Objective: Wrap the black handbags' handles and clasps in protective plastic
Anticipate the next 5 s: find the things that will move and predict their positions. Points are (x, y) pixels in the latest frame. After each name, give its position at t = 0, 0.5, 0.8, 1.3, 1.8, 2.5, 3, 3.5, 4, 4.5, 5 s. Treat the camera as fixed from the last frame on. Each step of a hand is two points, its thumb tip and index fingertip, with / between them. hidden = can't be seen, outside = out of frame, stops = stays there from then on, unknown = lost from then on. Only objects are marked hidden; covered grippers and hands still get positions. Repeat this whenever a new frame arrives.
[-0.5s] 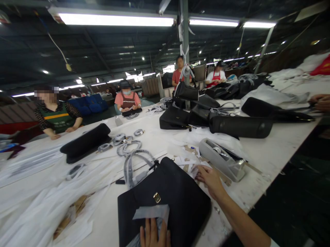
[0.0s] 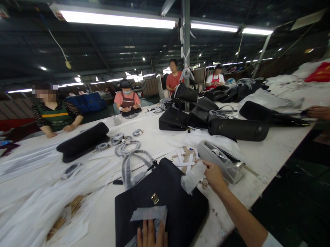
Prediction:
translucent plastic strip: (149, 217) (150, 218) (144, 222) (144, 235) (150, 233) (149, 228) (143, 229) (165, 201) (165, 213) (180, 199) (180, 200)

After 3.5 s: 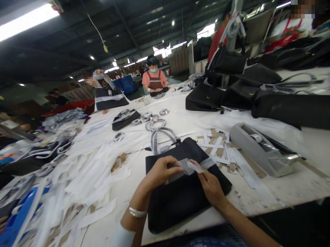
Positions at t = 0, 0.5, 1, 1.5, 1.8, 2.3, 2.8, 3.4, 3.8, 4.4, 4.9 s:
translucent plastic strip: (183, 169) (183, 179) (189, 176) (190, 175) (190, 177) (187, 174) (184, 173) (172, 177) stops
left hand: (183, 170)/(181, 170) (213, 166)/(209, 165) (211, 161)/(209, 160) (212, 161)/(211, 150) (210, 158)/(209, 146) (197, 156)/(200, 152) (169, 184)/(180, 175) (198, 181)/(205, 168) (201, 182)/(206, 168) (196, 184)/(203, 172) (196, 184)/(202, 172)
right hand: (197, 171)/(191, 161) (178, 192)/(180, 187) (172, 212)/(165, 185) (178, 228)/(171, 221) (210, 173)/(203, 166) (209, 174)/(200, 167) (208, 174)/(199, 166) (211, 175)/(201, 165) (264, 143)/(262, 142) unknown

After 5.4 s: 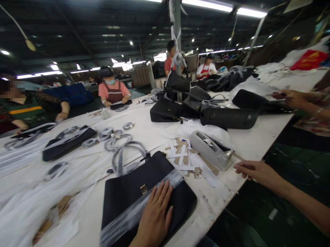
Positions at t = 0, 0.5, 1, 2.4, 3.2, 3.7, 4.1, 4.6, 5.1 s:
piece of clear tape: (234, 167) (172, 175) (172, 175) (180, 169) (180, 170) hidden hidden hidden hidden
piece of clear tape: hidden hidden hidden hidden hidden hidden hidden (227, 146) (232, 160)
right hand: (232, 166)/(232, 170) (172, 179)/(177, 179) (173, 179)/(177, 173) (183, 173)/(181, 173) (180, 170)/(179, 175) (183, 173)/(177, 174) (211, 157)/(206, 155) (227, 142)/(223, 144) (235, 159)/(233, 161)

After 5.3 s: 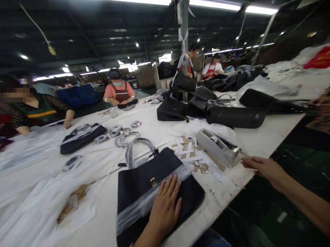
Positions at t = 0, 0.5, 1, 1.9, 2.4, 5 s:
translucent plastic strip: (152, 198) (152, 198) (152, 198) (152, 196) (160, 194) (170, 191)
piece of clear tape: (241, 161) (191, 173) (182, 170) (185, 167) (193, 172) hidden
left hand: (179, 198)/(182, 181) (179, 199)/(181, 180) (179, 199)/(181, 181) (175, 198)/(181, 182) (176, 208)/(183, 191) outside
right hand: (241, 157)/(240, 160) (192, 176)/(194, 179) (181, 176)/(187, 171) (185, 172)/(182, 162) (196, 169)/(190, 166) (150, 244)/(142, 232)

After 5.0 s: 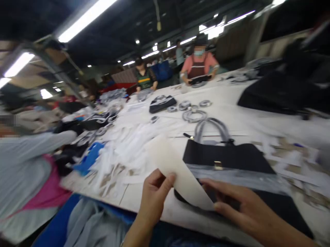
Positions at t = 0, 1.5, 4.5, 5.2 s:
black handbag with gold clasp: (232, 182) (233, 181) (228, 179) (223, 176)
white foam sheet: (178, 173) (281, 158) (275, 192) (263, 168)
left hand: (171, 176)/(174, 170) (266, 156)/(272, 157) (255, 154)/(260, 146) (254, 149)/(256, 146)
right hand: (219, 207)/(209, 192) (299, 188)/(305, 197) (315, 232)/(308, 232) (267, 178)/(276, 187)

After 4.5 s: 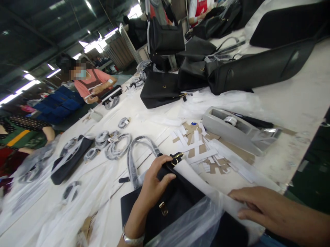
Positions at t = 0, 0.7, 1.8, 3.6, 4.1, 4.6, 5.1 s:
black handbag with gold clasp: (178, 213) (172, 209) (172, 215) hidden hidden (133, 202) (154, 199)
white foam sheet: (206, 189) (188, 173) (213, 203) hidden hidden hidden hidden
left hand: (174, 173)/(172, 160) (172, 162)/(172, 156) (204, 195)/(203, 194) unknown
right hand: (239, 213)/(237, 211) (195, 183)/(204, 188) (232, 219)/(225, 221) unknown

